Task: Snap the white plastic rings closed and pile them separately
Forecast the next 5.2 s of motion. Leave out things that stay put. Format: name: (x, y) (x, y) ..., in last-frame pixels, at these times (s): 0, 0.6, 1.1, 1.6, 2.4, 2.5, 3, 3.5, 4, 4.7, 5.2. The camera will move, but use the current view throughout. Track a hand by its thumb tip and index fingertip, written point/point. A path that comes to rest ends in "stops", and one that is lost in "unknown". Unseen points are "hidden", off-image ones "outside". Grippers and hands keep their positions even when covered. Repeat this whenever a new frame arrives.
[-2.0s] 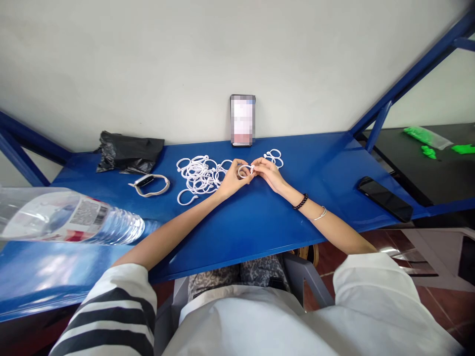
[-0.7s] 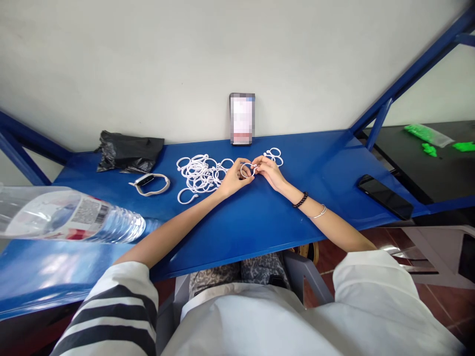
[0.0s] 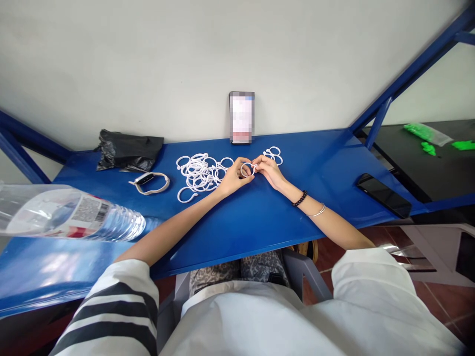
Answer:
left hand: (255, 178)/(251, 164) (256, 172)/(254, 163) (246, 160)/(251, 163) (246, 163)/(251, 165) (245, 163)/(248, 164) (244, 163)/(248, 164) (242, 161)/(248, 163) (244, 162)/(247, 162) (244, 162)/(245, 162) (252, 166)/(253, 167) (254, 168)/(254, 164)
right hand: (256, 166)/(255, 165) (255, 163)/(251, 160) (252, 163)/(251, 160) (252, 163)/(252, 161) (256, 161)/(252, 160) (256, 161)/(252, 160) (256, 162)/(252, 160) (254, 163)/(251, 161) (249, 168)/(245, 159) (249, 171)/(245, 162) (249, 167)/(248, 165)

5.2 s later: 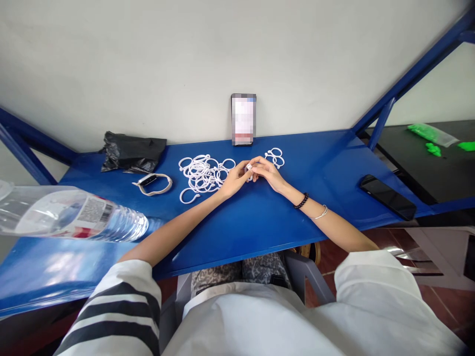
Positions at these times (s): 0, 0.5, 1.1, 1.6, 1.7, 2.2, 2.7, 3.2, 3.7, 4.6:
left hand: (256, 169)/(255, 165) (256, 169)/(253, 164) (253, 165)/(251, 164) (250, 162)/(251, 165) (249, 161)/(251, 165) (244, 158)/(250, 167) (243, 157)/(251, 167) (245, 158)/(252, 167) (249, 162)/(252, 170) (250, 166)/(244, 183)
right hand: (251, 168)/(250, 166) (254, 161)/(256, 165) (254, 163)/(254, 164) (254, 163)/(252, 160) (253, 163)/(251, 159) (252, 165)/(249, 161) (252, 164)/(250, 163) (253, 163)/(252, 163) (254, 161)/(253, 161) (253, 166)/(258, 176)

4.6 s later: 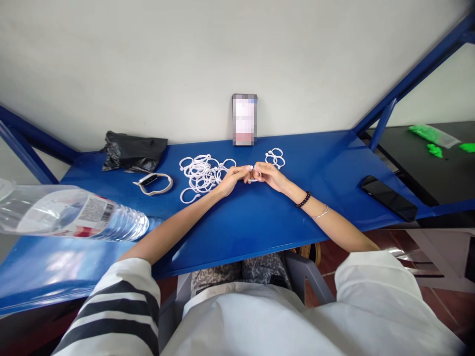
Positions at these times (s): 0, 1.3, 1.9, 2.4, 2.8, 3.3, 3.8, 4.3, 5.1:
left hand: (251, 166)/(245, 183) (254, 174)/(248, 187) (256, 178)/(249, 187) (255, 178)/(244, 188) (255, 178)/(245, 188) (256, 178)/(246, 189) (255, 178)/(246, 188) (253, 173)/(250, 183) (253, 175)/(250, 183)
right hand: (254, 166)/(258, 176) (257, 173)/(259, 180) (255, 178)/(257, 185) (254, 178)/(259, 187) (254, 179)/(259, 187) (254, 178)/(260, 187) (254, 178)/(260, 186) (254, 172)/(257, 183) (253, 174)/(253, 177)

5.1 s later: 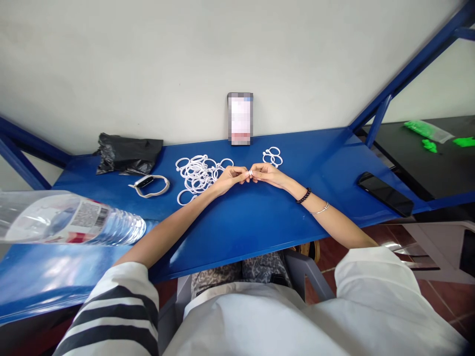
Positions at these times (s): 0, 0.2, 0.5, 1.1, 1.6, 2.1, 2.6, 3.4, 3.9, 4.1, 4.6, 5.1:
left hand: (251, 174)/(248, 182) (252, 176)/(248, 183) (252, 178)/(247, 184) (248, 176)/(246, 180) (247, 174)/(248, 176) (248, 173)/(249, 175) (249, 173)/(249, 175) (254, 175)/(245, 175) (252, 172)/(247, 174) (249, 168)/(245, 171) (250, 171)/(247, 171) (252, 172)/(249, 171)
right hand: (251, 173)/(250, 177) (251, 174)/(251, 174) (251, 177)/(250, 177) (247, 176)/(249, 176) (246, 174)/(249, 171) (248, 173)/(246, 168) (249, 172)/(248, 170) (248, 177)/(247, 172) (251, 176)/(246, 168) (250, 175)/(246, 165) (248, 180)/(250, 172) (250, 177)/(251, 171)

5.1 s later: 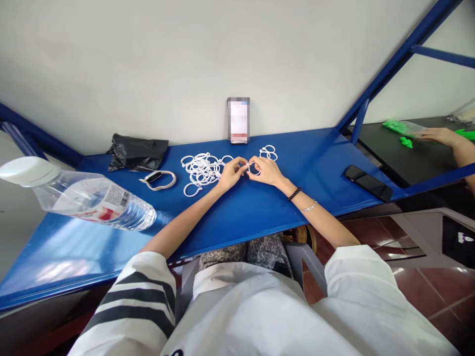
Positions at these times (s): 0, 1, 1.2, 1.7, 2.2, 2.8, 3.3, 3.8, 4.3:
white plastic snap ring: (253, 168) (253, 167) (253, 167) (253, 170) (251, 170) (252, 177) (253, 181) stops
left hand: (250, 165)/(248, 166) (249, 166)/(250, 164) (249, 167)/(250, 163) (254, 169)/(250, 173) (251, 169)/(250, 175) (254, 178)/(251, 182) (257, 185)/(251, 187) stops
right hand: (249, 171)/(250, 166) (249, 170)/(250, 165) (249, 170)/(251, 165) (248, 173)/(254, 172) (253, 168)/(254, 177) (253, 179)/(253, 182) (255, 185)/(253, 187) stops

